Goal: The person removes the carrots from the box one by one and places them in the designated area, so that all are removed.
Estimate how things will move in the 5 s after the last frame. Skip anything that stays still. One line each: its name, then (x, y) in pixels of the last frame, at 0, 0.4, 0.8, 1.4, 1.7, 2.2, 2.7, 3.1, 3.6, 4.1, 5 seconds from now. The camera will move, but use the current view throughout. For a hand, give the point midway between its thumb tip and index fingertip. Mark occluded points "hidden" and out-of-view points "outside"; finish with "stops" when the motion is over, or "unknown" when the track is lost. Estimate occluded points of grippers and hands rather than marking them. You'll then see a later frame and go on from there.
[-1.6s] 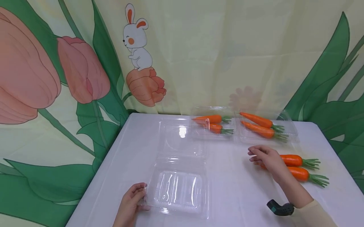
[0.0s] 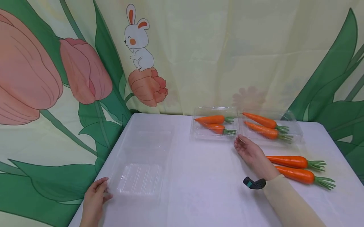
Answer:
clear plastic clamshell box: (144, 163) (139, 153) (137, 146) (139, 142) stops
clear plastic clamshell box: (216, 124) (214, 125) (213, 133) (216, 156) (217, 163) (219, 164) (219, 165) (215, 170) (214, 172) (215, 175) (217, 175)
orange carrot with green top: (215, 120) (214, 121) (214, 128) (215, 150) (216, 158) (217, 159) (217, 159) (213, 163) (213, 165) (213, 167) (215, 167)
orange carrot with green top: (217, 129) (216, 130) (216, 137) (219, 162) (220, 170) (222, 172) (222, 172) (218, 176) (217, 178) (217, 181) (220, 181)
left hand: (107, 181) (101, 169) (101, 159) (105, 153) (105, 153) (105, 156) (154, 165) (183, 181) (182, 184) (184, 189) (190, 189)
right hand: (242, 134) (241, 137) (239, 147) (246, 178) (249, 186) (255, 185) (255, 185) (252, 191) (251, 198) (251, 201) (254, 203)

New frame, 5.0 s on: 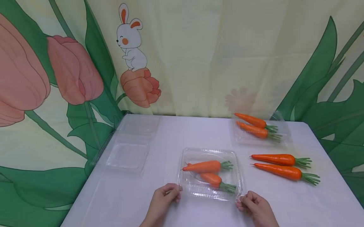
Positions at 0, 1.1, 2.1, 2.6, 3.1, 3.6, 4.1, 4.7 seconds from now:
clear plastic clamshell box: (210, 174) (209, 173) (210, 176) (210, 176) (212, 174) (210, 169) (208, 163) (207, 162)
right hand: (246, 201) (240, 193) (247, 189) (249, 189) (251, 169) (247, 149) (242, 142) (240, 141)

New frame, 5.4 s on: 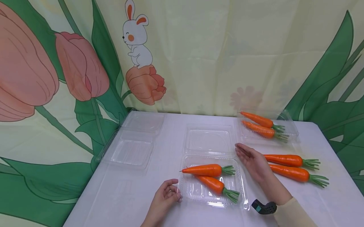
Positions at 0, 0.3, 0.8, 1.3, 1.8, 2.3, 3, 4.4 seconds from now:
orange carrot with green top: (209, 170) (209, 170) (209, 170) (209, 170) (209, 171) (210, 172) (210, 171) (219, 171)
right hand: (245, 144) (245, 144) (244, 144) (223, 161) (215, 172) (217, 174) (216, 174) (225, 174)

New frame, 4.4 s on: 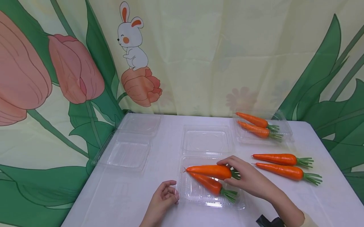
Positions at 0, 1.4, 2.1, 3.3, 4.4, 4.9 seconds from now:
orange carrot with green top: (215, 172) (246, 179) (272, 179) (288, 180) stops
right hand: (222, 174) (253, 183) (279, 183) (299, 185) (299, 185) (291, 181)

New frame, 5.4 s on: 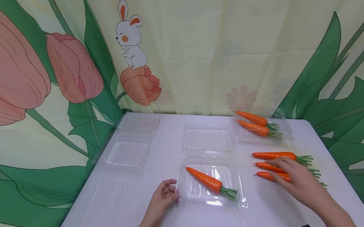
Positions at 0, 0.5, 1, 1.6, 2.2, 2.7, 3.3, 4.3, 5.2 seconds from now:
orange carrot with green top: (211, 183) (211, 183) (211, 183) (210, 182) (211, 182) (212, 182) (211, 177) (226, 174) (257, 182)
right hand: (269, 173) (242, 173) (226, 180) (218, 189) (215, 190) (216, 188) (217, 182) (234, 181) (266, 189)

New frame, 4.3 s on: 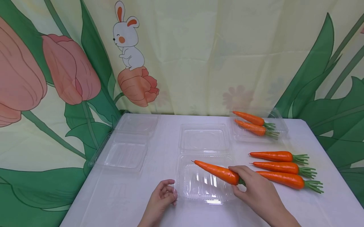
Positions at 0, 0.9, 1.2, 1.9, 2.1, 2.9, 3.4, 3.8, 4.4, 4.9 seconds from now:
orange carrot with green top: (224, 174) (254, 181) (268, 187) (290, 194) (292, 194) (290, 196) (289, 193) (289, 193) (285, 191) (285, 191)
left hand: (178, 189) (177, 189) (177, 189) (177, 189) (177, 189) (177, 190) (177, 190) (176, 190) (174, 190) (167, 189)
right hand: (232, 180) (263, 188) (278, 192) (301, 203) (303, 202) (301, 202) (300, 201) (298, 201) (288, 194) (286, 191)

